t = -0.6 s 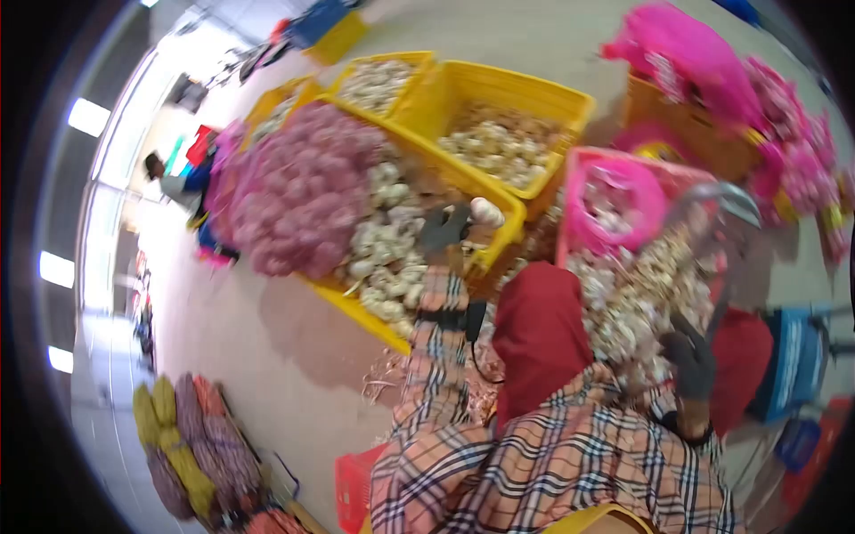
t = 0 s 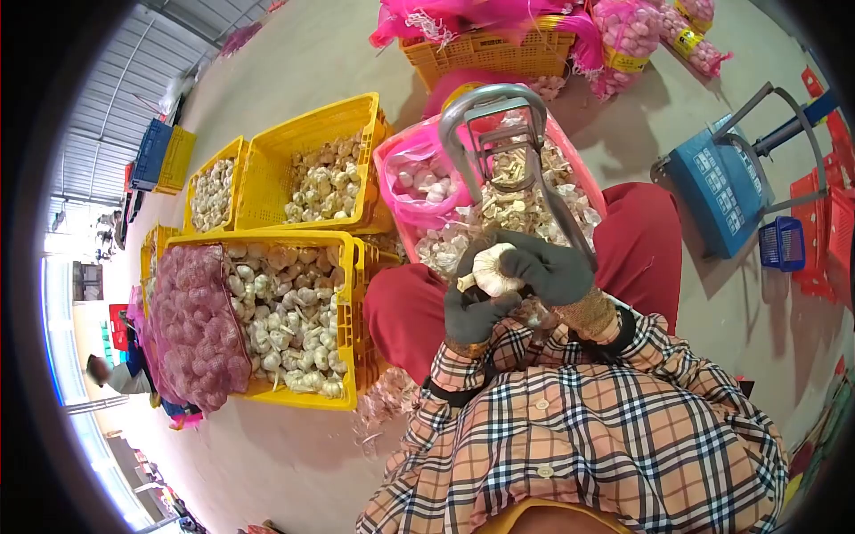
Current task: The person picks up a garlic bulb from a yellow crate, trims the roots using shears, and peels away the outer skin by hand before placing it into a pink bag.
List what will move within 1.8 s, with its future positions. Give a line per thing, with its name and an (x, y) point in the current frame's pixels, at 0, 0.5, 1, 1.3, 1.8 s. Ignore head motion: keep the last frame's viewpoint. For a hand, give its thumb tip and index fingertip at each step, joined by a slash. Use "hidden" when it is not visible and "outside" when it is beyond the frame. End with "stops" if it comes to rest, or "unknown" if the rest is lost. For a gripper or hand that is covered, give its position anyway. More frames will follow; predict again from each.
white garlic bulb: (496, 270) (504, 227) (513, 222) stops
metal lever shears: (557, 214) (551, 195) (554, 198) stops
left hand: (511, 295)/(489, 252) (511, 240)/(502, 217) (520, 229)/(508, 211) (521, 227)/(515, 209) (518, 222)/(509, 206)
right hand: (513, 261)/(498, 242) (559, 239)/(567, 241) (560, 248)/(570, 247) stops

